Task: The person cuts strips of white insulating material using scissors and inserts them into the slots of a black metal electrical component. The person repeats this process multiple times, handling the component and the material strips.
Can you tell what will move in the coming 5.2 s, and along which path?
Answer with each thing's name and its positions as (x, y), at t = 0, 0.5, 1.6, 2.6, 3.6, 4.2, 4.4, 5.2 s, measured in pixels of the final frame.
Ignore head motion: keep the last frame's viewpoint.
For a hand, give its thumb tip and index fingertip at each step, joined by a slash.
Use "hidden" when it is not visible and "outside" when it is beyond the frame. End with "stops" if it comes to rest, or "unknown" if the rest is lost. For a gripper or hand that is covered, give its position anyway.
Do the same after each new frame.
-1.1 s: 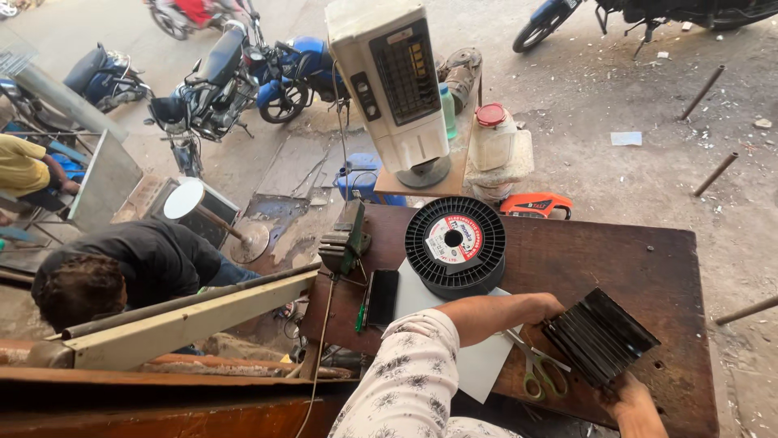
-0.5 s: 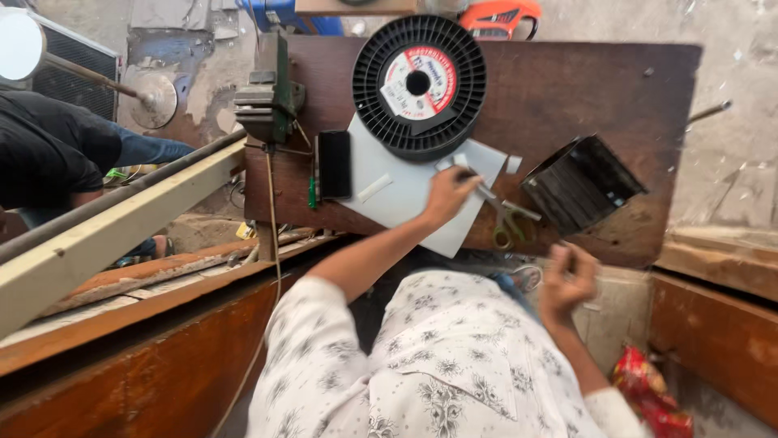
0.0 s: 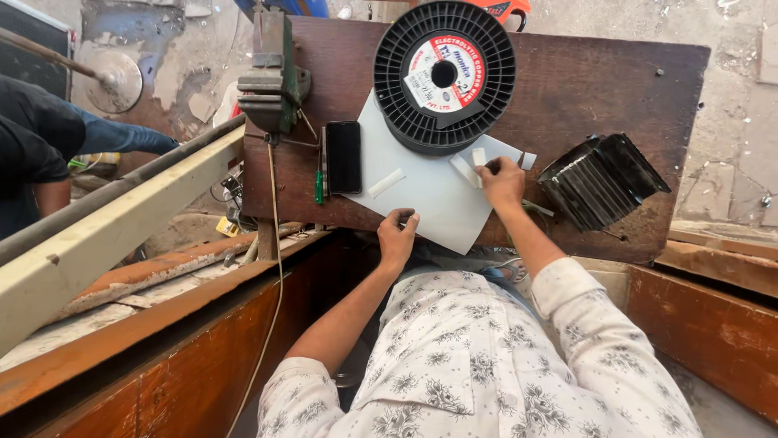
black finned metal motor stator: (602, 181) (602, 181) (637, 159) (664, 166) (672, 164) (573, 141) (580, 139) (572, 149)
white insulating strip: (479, 158) (489, 157) (601, 189) (579, 202) (586, 186) hidden hidden hidden
left hand: (416, 216)/(413, 211) (478, 170)/(480, 164) (681, 147)/(662, 150) (691, 147)/(668, 150) (674, 124)/(660, 126) (523, 121)/(515, 122) (528, 118)/(521, 119) (522, 121)/(509, 125)
right hand: (479, 169)/(490, 169) (498, 183)/(503, 170) (585, 190)/(591, 196) (570, 184)/(569, 190) (572, 188)/(576, 186) (559, 184)/(567, 178) (562, 184)/(568, 177) (560, 196)/(570, 198)

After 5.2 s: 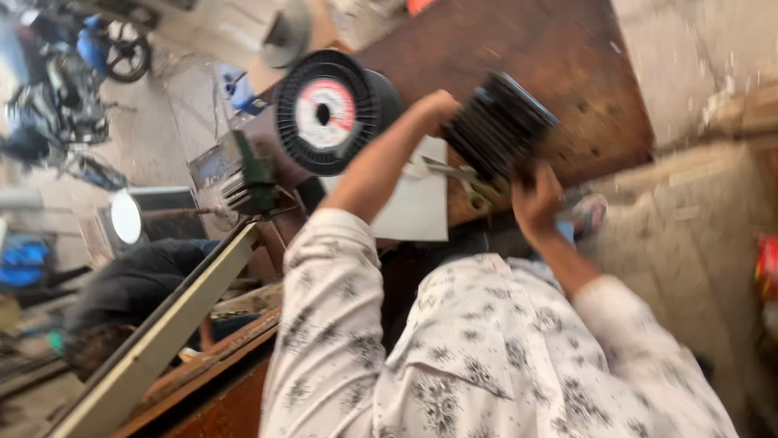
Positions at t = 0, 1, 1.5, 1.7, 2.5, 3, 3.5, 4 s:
black finned metal motor stator: (498, 125) (516, 103) (516, 103) (522, 106) (537, 113) (526, 129) (479, 140) (467, 131)
white insulating strip: (416, 168) (449, 173) (500, 183) (539, 168) (515, 157) (515, 160) stops
left hand: (468, 113)/(461, 121) (437, 177)/(442, 165) (509, 177)/(510, 174) (556, 116)/(551, 93) (579, 104)/(551, 110) (564, 125)/(541, 133) (463, 130)/(470, 133) (448, 134)/(452, 135)
right hand: (505, 174)/(515, 171) (445, 184)/(451, 172) (519, 188)/(523, 183) (546, 165)/(551, 167) (530, 166)/(537, 162) (527, 165)/(534, 166) (530, 183)/(537, 172) (534, 174)/(539, 166)

